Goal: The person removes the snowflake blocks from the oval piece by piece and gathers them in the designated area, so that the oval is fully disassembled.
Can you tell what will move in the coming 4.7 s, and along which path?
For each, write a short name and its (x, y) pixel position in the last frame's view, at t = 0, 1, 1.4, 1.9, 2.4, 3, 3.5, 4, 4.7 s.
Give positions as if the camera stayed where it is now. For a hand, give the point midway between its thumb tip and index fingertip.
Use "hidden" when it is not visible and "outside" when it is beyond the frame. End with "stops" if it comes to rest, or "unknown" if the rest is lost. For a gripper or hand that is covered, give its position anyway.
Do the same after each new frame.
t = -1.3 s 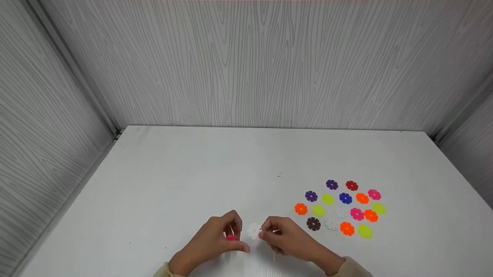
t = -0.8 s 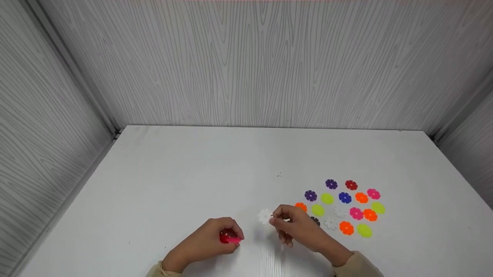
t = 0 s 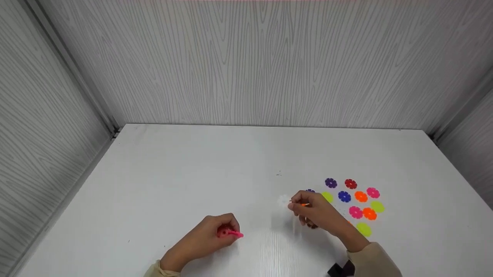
white snowflake block: (283, 202) (307, 184) (309, 181) stops
pink snowflake block: (236, 234) (236, 229) (236, 228) (238, 229) (239, 227) (243, 224) (249, 227) (253, 227) (253, 229)
red snowflake block: (223, 232) (223, 227) (224, 224) (224, 225) (225, 225) (230, 226) (237, 228) (240, 230) (239, 233)
right hand: (286, 203) (310, 180) (311, 174) (313, 174) (313, 174) (300, 187) (268, 211) (254, 221) (257, 222)

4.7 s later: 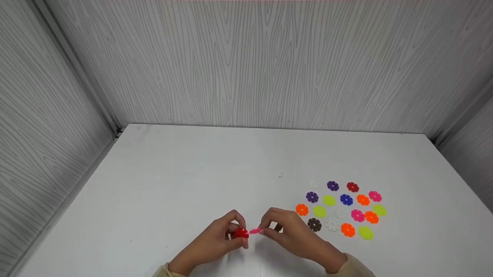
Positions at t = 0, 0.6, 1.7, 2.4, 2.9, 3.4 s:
pink snowflake block: (256, 231) (313, 198) (377, 205) (387, 214) (391, 224) hidden
red snowflake block: (241, 234) (236, 223) (270, 195) (287, 183) (294, 188) hidden
left hand: (241, 228) (237, 217) (267, 190) (285, 179) (290, 184) unknown
right hand: (259, 224) (313, 196) (376, 197) (388, 207) (391, 217) unknown

